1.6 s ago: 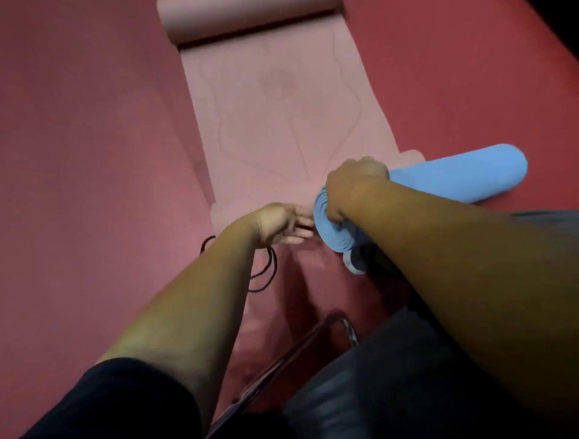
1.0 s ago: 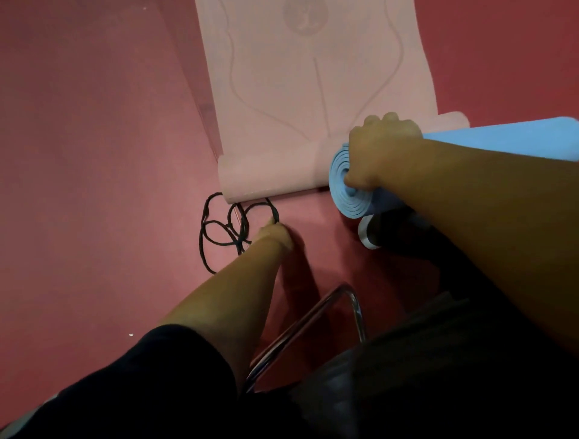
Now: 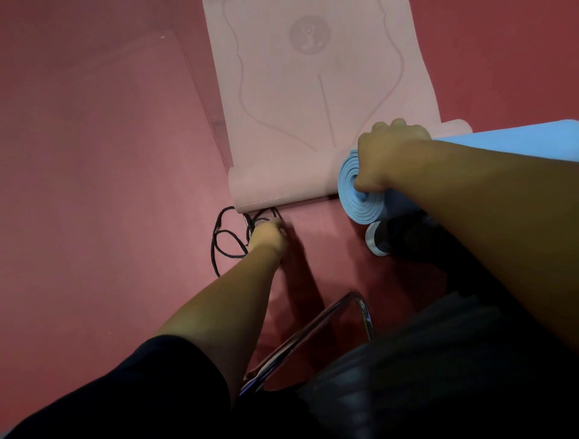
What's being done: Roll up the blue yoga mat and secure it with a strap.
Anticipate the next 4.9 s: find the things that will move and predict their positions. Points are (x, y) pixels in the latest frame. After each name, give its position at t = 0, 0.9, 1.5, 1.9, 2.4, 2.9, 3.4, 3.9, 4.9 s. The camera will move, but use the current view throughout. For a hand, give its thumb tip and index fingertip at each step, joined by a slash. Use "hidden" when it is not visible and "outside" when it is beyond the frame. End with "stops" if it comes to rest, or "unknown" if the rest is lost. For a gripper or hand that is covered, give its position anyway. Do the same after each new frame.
blue yoga mat: (478, 148) (570, 162) outside outside outside outside outside outside outside
black elastic loop strap: (265, 217) (383, 185) hidden hidden hidden outside outside outside outside
left hand: (280, 237)/(286, 232) (382, 167)/(411, 169) unknown
right hand: (362, 183)/(370, 152) (564, 131)/outside unknown

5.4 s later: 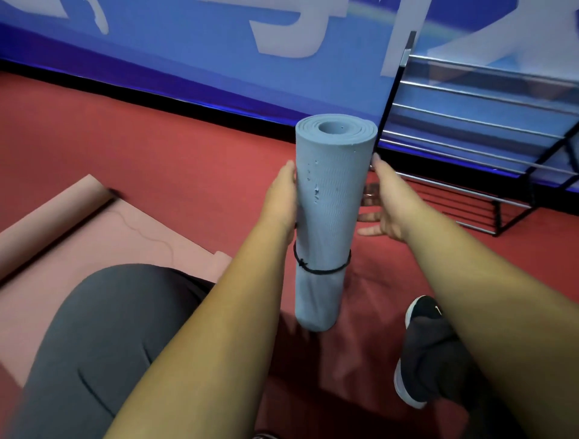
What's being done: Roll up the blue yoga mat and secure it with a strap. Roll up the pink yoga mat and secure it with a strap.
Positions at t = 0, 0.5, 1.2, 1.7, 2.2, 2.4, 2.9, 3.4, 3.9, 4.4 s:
blue yoga mat: (326, 226) (338, 227) (317, 192) (323, 190) (328, 191) stops
pink yoga mat: (100, 246) (100, 246) (100, 246) (100, 246) (100, 246) (100, 246) (104, 258) (129, 245) (182, 222) (207, 215)
black elastic loop strap: (322, 270) (331, 277) (310, 174) (321, 182) stops
left hand: (301, 170)/(313, 186) (349, 166)/(350, 166) (338, 240)/(323, 229) (311, 243)/(314, 242) (230, 274)/(202, 269) (217, 286)/(172, 284) (199, 299)/(187, 285) (210, 260)/(214, 253) (266, 229)/(274, 228) (280, 243)/(291, 226)
right hand: (372, 156)/(349, 193) (364, 164)/(358, 172) (352, 232)/(353, 213) (352, 226)/(357, 214) (265, 252)/(264, 254) (237, 258)/(243, 260) (226, 255)/(234, 257) (248, 241)/(257, 248) (307, 242)/(306, 239) (323, 256)/(320, 258)

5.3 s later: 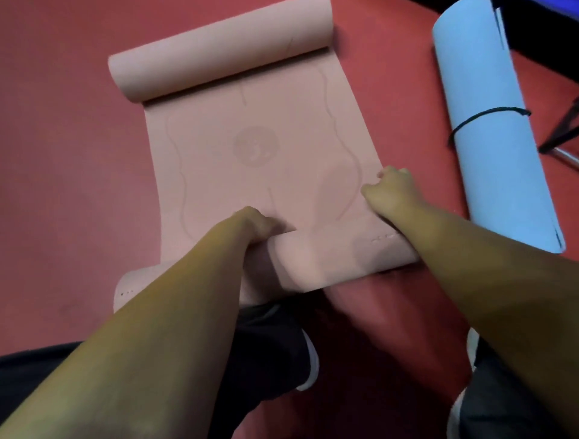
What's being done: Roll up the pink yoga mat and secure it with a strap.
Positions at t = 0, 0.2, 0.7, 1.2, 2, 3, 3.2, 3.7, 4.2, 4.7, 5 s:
pink yoga mat: (256, 154) (256, 150) (262, 153) (298, 144) (311, 140) (388, 342) hidden (281, 363) (329, 337) (290, 334) (289, 350)
left hand: (285, 226)/(265, 227) (271, 211)/(257, 207) (309, 209)/(271, 187) (331, 182)/(300, 159) (333, 239)/(308, 227) (211, 375)/(215, 283) outside/(181, 346) (190, 365)/(115, 284) (241, 308)/(148, 221) (199, 355)/(173, 254) (179, 357)/(176, 301)
right hand: (368, 188)/(383, 181) (358, 181)/(379, 175) (369, 158)/(376, 168) (404, 142)/(413, 146) (344, 232)/(360, 201) outside/(545, 204) outside/(562, 274) (457, 396)/(492, 264) (486, 356)/(573, 261) (464, 363)/(496, 289) (470, 383)/(479, 284)

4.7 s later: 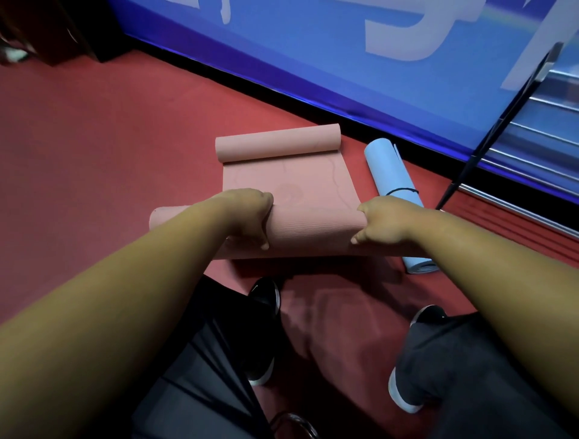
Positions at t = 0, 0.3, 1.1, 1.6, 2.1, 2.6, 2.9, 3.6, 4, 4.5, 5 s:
pink yoga mat: (300, 210) (300, 214) (300, 213) (297, 215) (297, 214) (297, 215) (298, 217) stops
left hand: (266, 249)/(260, 213) (260, 248)/(258, 231) (262, 239)/(263, 223) (268, 254)/(259, 230) (260, 246)/(266, 225) (272, 245)/(265, 225) (260, 250)/(261, 232) (269, 256)/(272, 227) (285, 249)/(278, 223) (280, 255)/(279, 211) (276, 247)/(269, 226)
right hand: (352, 241)/(363, 225) (353, 244)/(357, 223) (351, 228)/(351, 217) (351, 257)/(342, 211) (343, 239)/(359, 225) (343, 242)/(342, 226) (350, 253)/(351, 226) (341, 255)/(339, 226) (340, 256)/(337, 225) (332, 252)/(354, 230) (330, 248)/(334, 211)

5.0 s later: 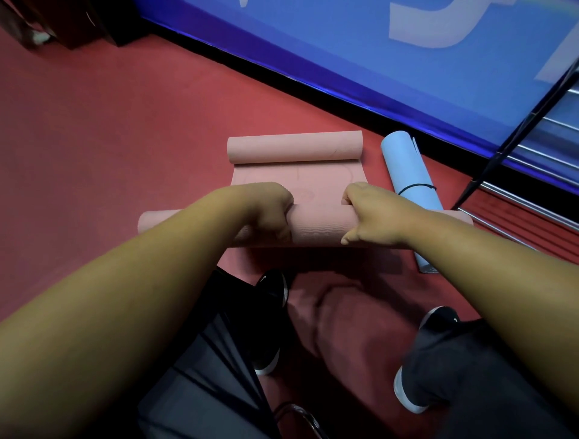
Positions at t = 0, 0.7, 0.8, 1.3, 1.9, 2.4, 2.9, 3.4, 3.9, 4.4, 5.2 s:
left hand: (286, 240)/(280, 218) (290, 228)/(285, 201) (293, 229)/(285, 201) (278, 231)/(275, 204) (284, 231)/(277, 198) (274, 246)/(271, 203) (280, 240)/(274, 210) (278, 235)/(275, 197) (280, 232)/(278, 200) (278, 232)/(277, 201) (277, 233)/(273, 204)
right hand: (342, 243)/(348, 206) (344, 236)/(352, 197) (344, 232)/(351, 199) (341, 242)/(344, 189) (340, 234)/(346, 198) (339, 238)/(344, 195) (335, 246)/(340, 189) (335, 237)/(342, 196) (336, 241)/(348, 211) (332, 246)/(331, 185) (326, 244)/(327, 181)

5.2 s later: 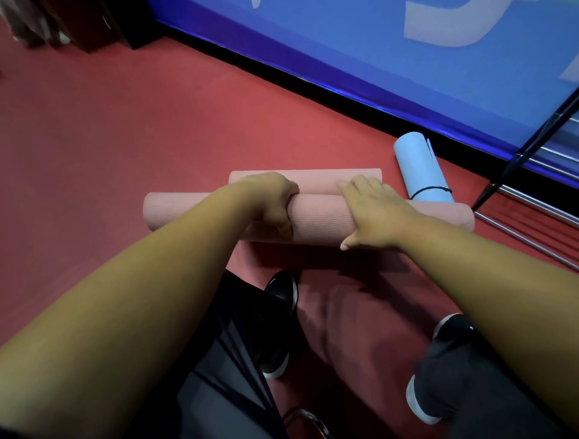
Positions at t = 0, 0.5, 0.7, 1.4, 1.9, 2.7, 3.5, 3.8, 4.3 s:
left hand: (289, 238)/(285, 208) (290, 238)/(292, 192) (286, 233)/(292, 199) (291, 238)/(292, 191) (296, 240)/(290, 205) (298, 238)/(291, 204) (299, 241)/(300, 196) (299, 232)/(295, 197) (281, 227)/(281, 168)
right hand: (339, 249)/(340, 185) (342, 233)/(345, 193) (342, 238)/(343, 201) (342, 238)/(346, 180) (343, 240)/(340, 179) (335, 243)/(335, 178) (334, 235)/(337, 191) (337, 249)/(340, 171) (337, 234)/(350, 196)

